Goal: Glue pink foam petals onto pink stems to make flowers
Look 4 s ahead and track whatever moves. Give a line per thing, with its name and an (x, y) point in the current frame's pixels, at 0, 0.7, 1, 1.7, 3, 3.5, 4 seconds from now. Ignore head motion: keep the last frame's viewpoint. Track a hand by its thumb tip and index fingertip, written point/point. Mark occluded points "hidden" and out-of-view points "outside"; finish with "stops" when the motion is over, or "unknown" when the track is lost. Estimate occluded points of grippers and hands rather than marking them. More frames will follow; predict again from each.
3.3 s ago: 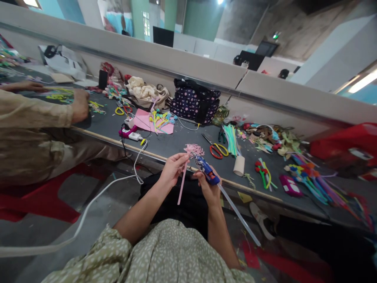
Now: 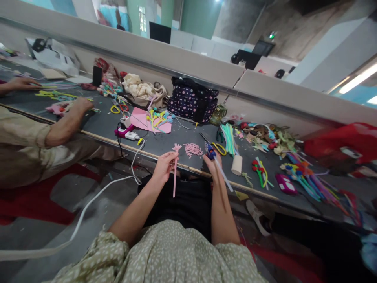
pink flower stem with petals: (176, 170) (170, 170) (171, 169) (175, 172) (174, 178) stops
blue hot glue gun: hidden (192, 155) (191, 154) (210, 156) (202, 155) stops
left hand: (179, 154)/(177, 154) (173, 155)/(172, 156) (175, 155)/(172, 156) (181, 157)/(179, 159) (186, 163)/(184, 166) stops

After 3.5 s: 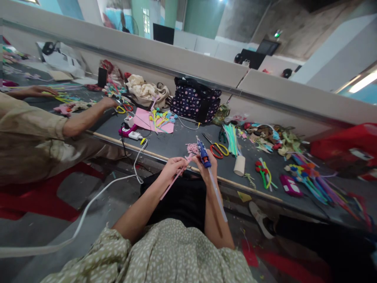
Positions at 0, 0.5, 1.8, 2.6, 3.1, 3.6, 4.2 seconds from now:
pink flower stem with petals: (176, 178) (176, 177) (179, 171) (180, 169) (180, 174) (182, 169) (179, 174)
blue hot glue gun: (204, 154) (206, 154) (218, 159) (211, 159) (207, 158) (208, 157) (211, 158)
right hand: (194, 158)/(197, 157) (195, 157)/(198, 156) (206, 158)/(207, 159) (201, 156)/(202, 156) (196, 158)/(199, 156) (198, 157)/(200, 158) (201, 157)/(202, 158)

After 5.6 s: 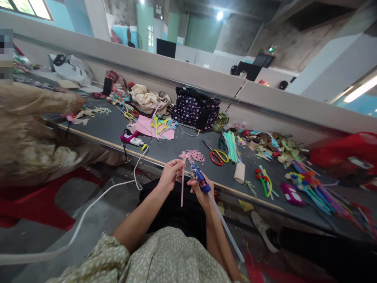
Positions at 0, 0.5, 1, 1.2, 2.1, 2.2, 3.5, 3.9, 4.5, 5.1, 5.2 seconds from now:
pink flower stem with petals: (183, 180) (184, 181) (185, 181) (185, 182) (187, 180) (187, 180) (172, 173) (170, 174) (177, 176) (188, 181) (188, 178)
blue hot glue gun: (201, 179) (201, 178) (202, 179) (202, 179) (202, 181) (202, 181) hidden (195, 148) (211, 152) (198, 169) (196, 170)
left hand: (187, 162)/(184, 164) (188, 164)/(185, 166) (189, 165)/(186, 167) (189, 165)/(186, 167) (189, 164)/(188, 165) (189, 164)/(187, 165) (175, 159)/(172, 161) (173, 160)/(171, 162) (181, 162)/(178, 163) (188, 164)/(185, 165) (188, 164)/(185, 165)

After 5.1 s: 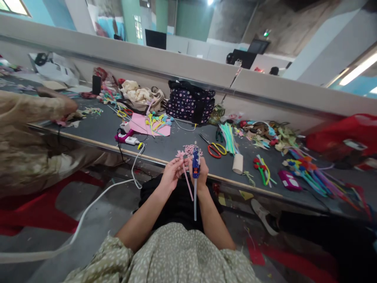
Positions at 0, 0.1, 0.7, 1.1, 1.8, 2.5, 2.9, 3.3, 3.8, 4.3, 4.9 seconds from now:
pink flower stem with petals: (186, 176) (186, 174) (185, 175) (182, 175) (179, 181) (179, 181) (179, 181) (178, 181) (184, 164) (186, 164) (186, 178)
blue hot glue gun: (196, 164) (193, 165) (196, 169) (202, 163) (208, 159) (207, 158) (206, 158) (205, 159) (215, 161) stops
left hand: (185, 160)/(182, 161) (185, 160)/(182, 161) (187, 161)/(182, 162) (187, 162)/(183, 162) (189, 165)/(186, 167) (189, 166)/(187, 167) (190, 166)/(187, 168) (190, 167)/(187, 168) (186, 162)/(184, 161) (190, 164)/(187, 162) (192, 165)/(192, 168)
right hand: (191, 162)/(192, 161) (190, 164)/(190, 162) (188, 166)/(189, 164) (192, 162)/(193, 161) (197, 159)/(200, 160) (196, 159)/(198, 160) (195, 160)/(198, 160) (195, 160)/(198, 160) (201, 160)/(205, 163) stops

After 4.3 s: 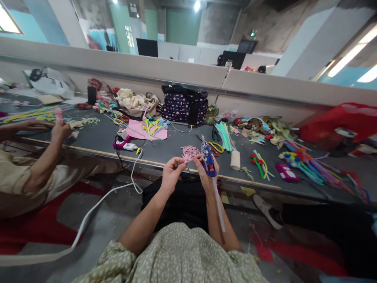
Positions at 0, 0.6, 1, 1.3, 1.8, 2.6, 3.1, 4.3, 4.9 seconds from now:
pink flower stem with petals: (184, 164) (185, 178) (183, 178) (184, 180) (182, 182) (184, 179) (183, 180) (187, 181) (187, 181)
blue hot glue gun: (209, 160) (209, 160) (215, 159) (212, 161) (210, 161) (210, 171) (205, 174) stops
left hand: (187, 164)/(184, 162) (189, 165)/(189, 168) (187, 164)/(187, 166) (188, 164)/(187, 165) (191, 167)/(189, 169) (186, 162)/(186, 163) stops
right hand: (195, 159)/(198, 160) (197, 160)/(199, 161) (200, 159)/(203, 161) (199, 160)/(202, 163) (198, 161)/(200, 163) (200, 171)/(200, 171) (194, 178)/(196, 178) stops

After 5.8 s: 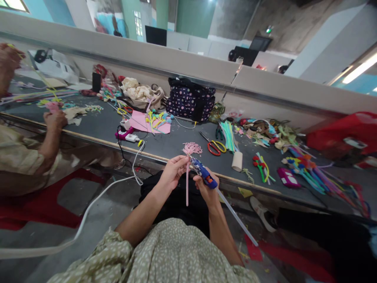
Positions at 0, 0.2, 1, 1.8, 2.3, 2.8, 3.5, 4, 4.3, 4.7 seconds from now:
pink flower stem with petals: (187, 178) (187, 178) (187, 176) (180, 171) (177, 169) (177, 169) (177, 170) (185, 169) (185, 170) (182, 172)
blue hot glue gun: (205, 175) (205, 175) (204, 175) (214, 155) (210, 151) (208, 148) (202, 149) (208, 154) stops
left hand: (189, 158)/(188, 160) (190, 159)/(188, 161) (189, 158)/(187, 161) (182, 155)/(180, 158) (179, 154)/(178, 156) (178, 155)/(177, 156) (178, 156)/(177, 157) (186, 155)/(185, 156) stops
right hand: (194, 178)/(197, 178) (194, 178)/(197, 178) (194, 177)/(197, 178) (207, 157)/(209, 157) unknown

